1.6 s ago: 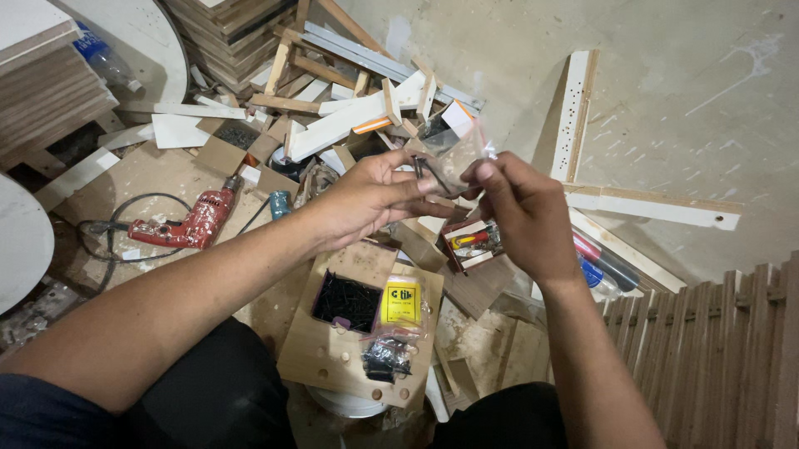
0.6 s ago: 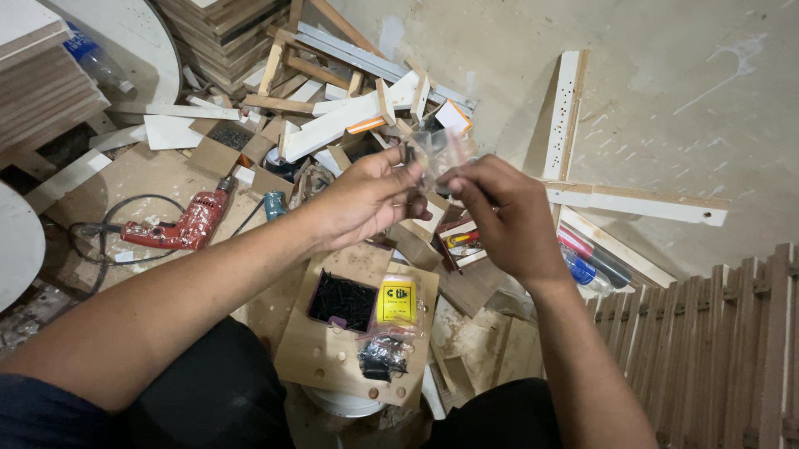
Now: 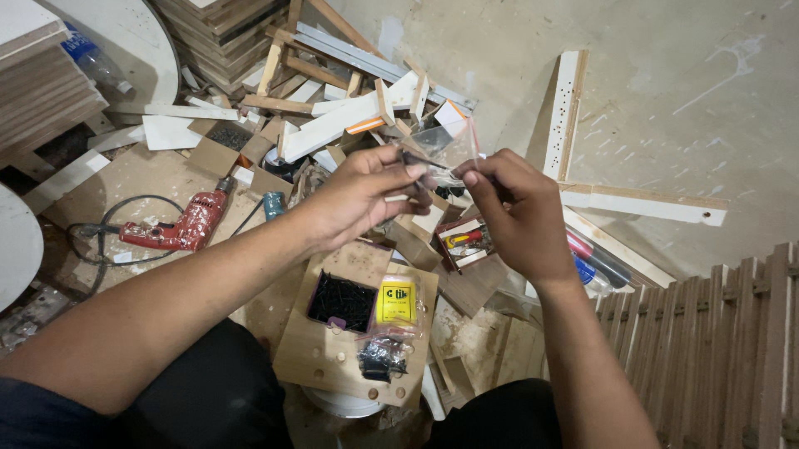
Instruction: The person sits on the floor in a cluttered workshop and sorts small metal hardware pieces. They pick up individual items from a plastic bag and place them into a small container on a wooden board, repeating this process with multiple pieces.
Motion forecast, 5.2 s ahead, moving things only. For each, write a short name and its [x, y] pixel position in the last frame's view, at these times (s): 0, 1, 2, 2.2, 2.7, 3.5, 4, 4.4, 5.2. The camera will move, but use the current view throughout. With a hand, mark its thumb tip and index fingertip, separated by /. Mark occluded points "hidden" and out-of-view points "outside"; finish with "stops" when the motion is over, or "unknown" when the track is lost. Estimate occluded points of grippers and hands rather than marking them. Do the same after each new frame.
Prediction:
small clear zip bag with black screws: [443, 160] [431, 167] [443, 170] [442, 169] [414, 199] [357, 216] [362, 231] [358, 219] [390, 224]
left hand: [421, 172]/[431, 167] [425, 160]/[432, 164] [415, 160]/[422, 168] [436, 173]/[435, 161] [431, 264]/[433, 173] [369, 245]/[365, 205] [376, 253]/[378, 234] [385, 242]/[381, 209] [411, 249]/[406, 208]
right hand: [466, 171]/[456, 171] [444, 186]/[447, 189] [469, 183]/[458, 195] [468, 182]/[460, 202] [405, 211]/[406, 220] [355, 295]/[357, 287] [357, 303]/[355, 299] [360, 268]/[374, 273] [406, 220]/[408, 217]

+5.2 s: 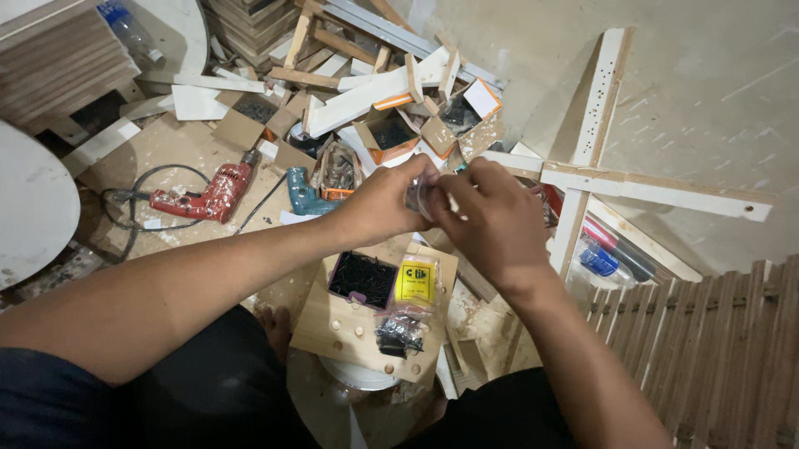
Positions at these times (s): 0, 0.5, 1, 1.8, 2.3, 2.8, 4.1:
small clear zip bag with black screws: [421, 197] [416, 196] [418, 202] [462, 169] [453, 163] [453, 158] [447, 172]
left hand: [439, 224]/[436, 183] [431, 216]/[431, 184] [436, 232]/[424, 188] [441, 173]/[455, 155] [440, 164]/[449, 137] [432, 156]/[446, 127] [467, 225]/[472, 189]
right hand: [438, 193]/[441, 190] [431, 193]/[431, 193] [425, 222]/[415, 212] [487, 166]/[490, 164] [471, 185]/[472, 175] [466, 179]/[466, 168] [466, 169]/[464, 178]

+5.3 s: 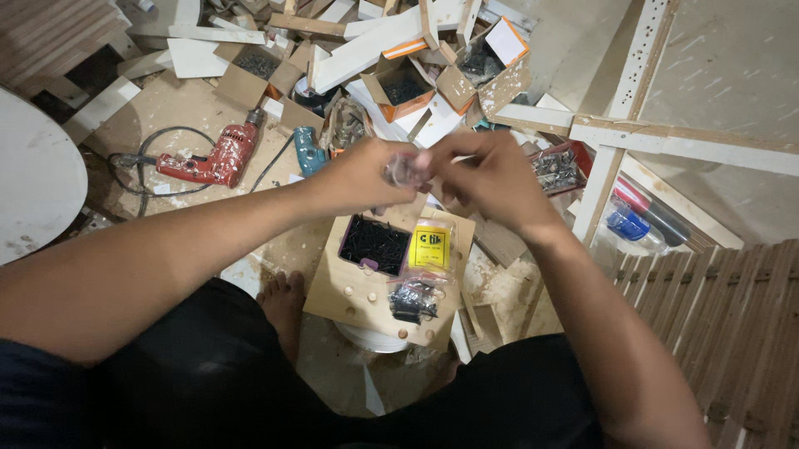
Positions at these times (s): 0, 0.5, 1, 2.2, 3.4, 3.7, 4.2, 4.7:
small clear zip bag with black screws: [403, 172] [393, 162] [397, 159] [415, 155] [417, 169] [410, 165] [399, 161] [409, 160]
left hand: [412, 194]/[426, 180] [400, 184]/[406, 170] [415, 182]/[418, 168] [436, 176]/[437, 157] [440, 201]/[442, 185] [432, 193]/[434, 175] [421, 191]/[422, 170] [427, 185]/[426, 169]
right hand: [431, 166]/[423, 168] [384, 226]/[384, 224] [401, 204]/[407, 207] [437, 156]/[430, 162] [446, 163]/[417, 172] [450, 145]/[421, 163] [373, 233]/[359, 226] [363, 229]/[361, 228]

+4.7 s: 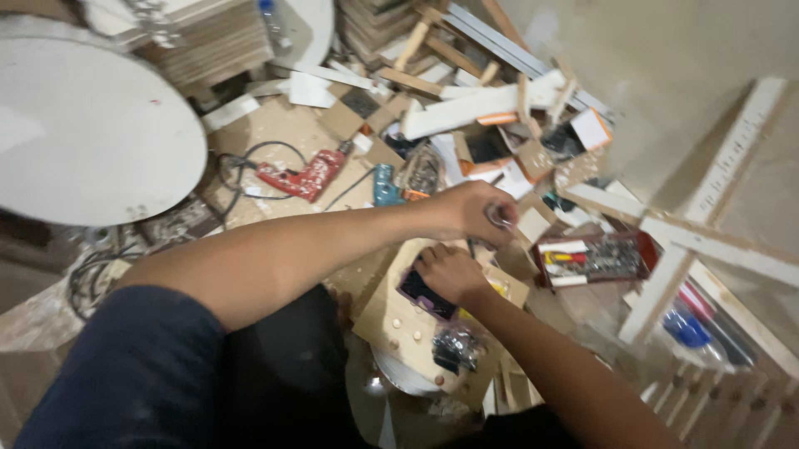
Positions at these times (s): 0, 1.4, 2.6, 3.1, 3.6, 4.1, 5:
small clear zip bag with black screws: [498, 217] [532, 213] [539, 238] [538, 225] [604, 194] [597, 200] [588, 191]
left hand: [511, 242]/[511, 228] [545, 240]/[548, 220] [546, 272]/[551, 255] [572, 186]/[566, 214] [573, 206]/[586, 184] [562, 186]/[581, 176] [567, 172]/[568, 178]
right hand: [428, 267]/[426, 266] [573, 222]/[571, 213] [563, 225]/[570, 191] [569, 222]/[564, 216] [615, 208]/[618, 187] [633, 207]/[607, 189] [605, 212]/[590, 189]

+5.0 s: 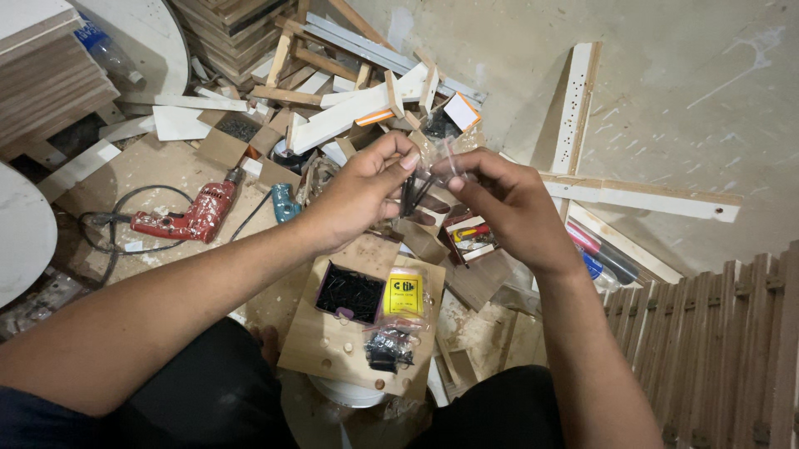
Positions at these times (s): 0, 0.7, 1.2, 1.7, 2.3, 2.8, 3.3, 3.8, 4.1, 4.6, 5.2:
small clear zip bag with black screws: [429, 173] [436, 182] [429, 174] [437, 181] [440, 179] [443, 185] [453, 190] [439, 142] [426, 141] [422, 143] [455, 156]
left hand: [412, 159]/[416, 164] [426, 176]/[427, 153] [423, 174]/[426, 152] [426, 181]/[436, 155] [429, 168]/[440, 160] [424, 175]/[439, 180] [438, 183]/[447, 178] [416, 153]/[419, 150] [423, 156]/[434, 155] [414, 154]/[427, 147] [436, 190]/[436, 171]
right hand: [441, 190]/[424, 172] [462, 186]/[449, 174] [435, 188]/[437, 179] [449, 184]/[449, 180] [454, 178]/[452, 158] [461, 181]/[451, 166] [470, 177]/[453, 164] [445, 186]/[444, 161] [443, 172]/[454, 145] [440, 171]/[446, 150] [461, 145]/[458, 141]

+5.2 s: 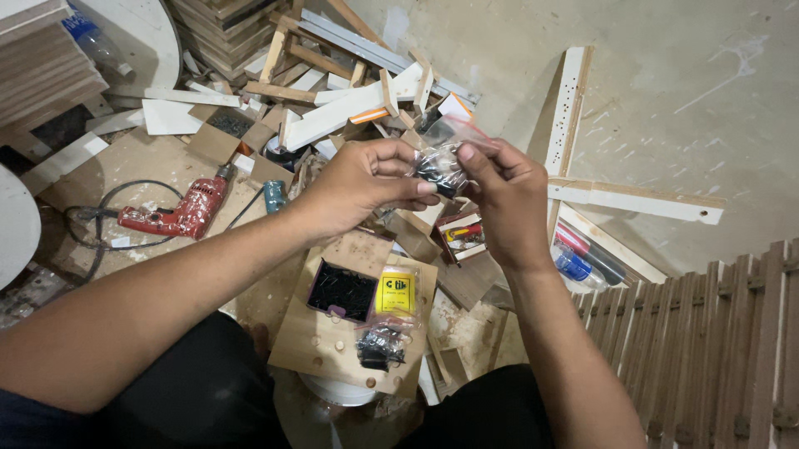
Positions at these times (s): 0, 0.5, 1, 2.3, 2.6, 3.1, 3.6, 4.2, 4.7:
small clear zip bag with black screws: [451, 155] [452, 132] [458, 123] [443, 137] [443, 137] [446, 139] [453, 135] [454, 126] [450, 127]
left hand: [431, 188]/[431, 169] [427, 164]/[428, 144] [413, 136]/[429, 140] [419, 148]/[425, 138] [423, 150]/[427, 141] [422, 153]/[427, 147] [423, 162]/[430, 144] [419, 151]/[422, 134] [418, 152]/[423, 132]
right hand: [457, 143]/[454, 140] [443, 172]/[443, 166] [452, 163]/[447, 166] [440, 175]/[442, 171] [442, 173]/[446, 169] [435, 172]/[442, 170] [443, 169]/[453, 164] [445, 163]/[447, 161] [444, 166]/[440, 167]

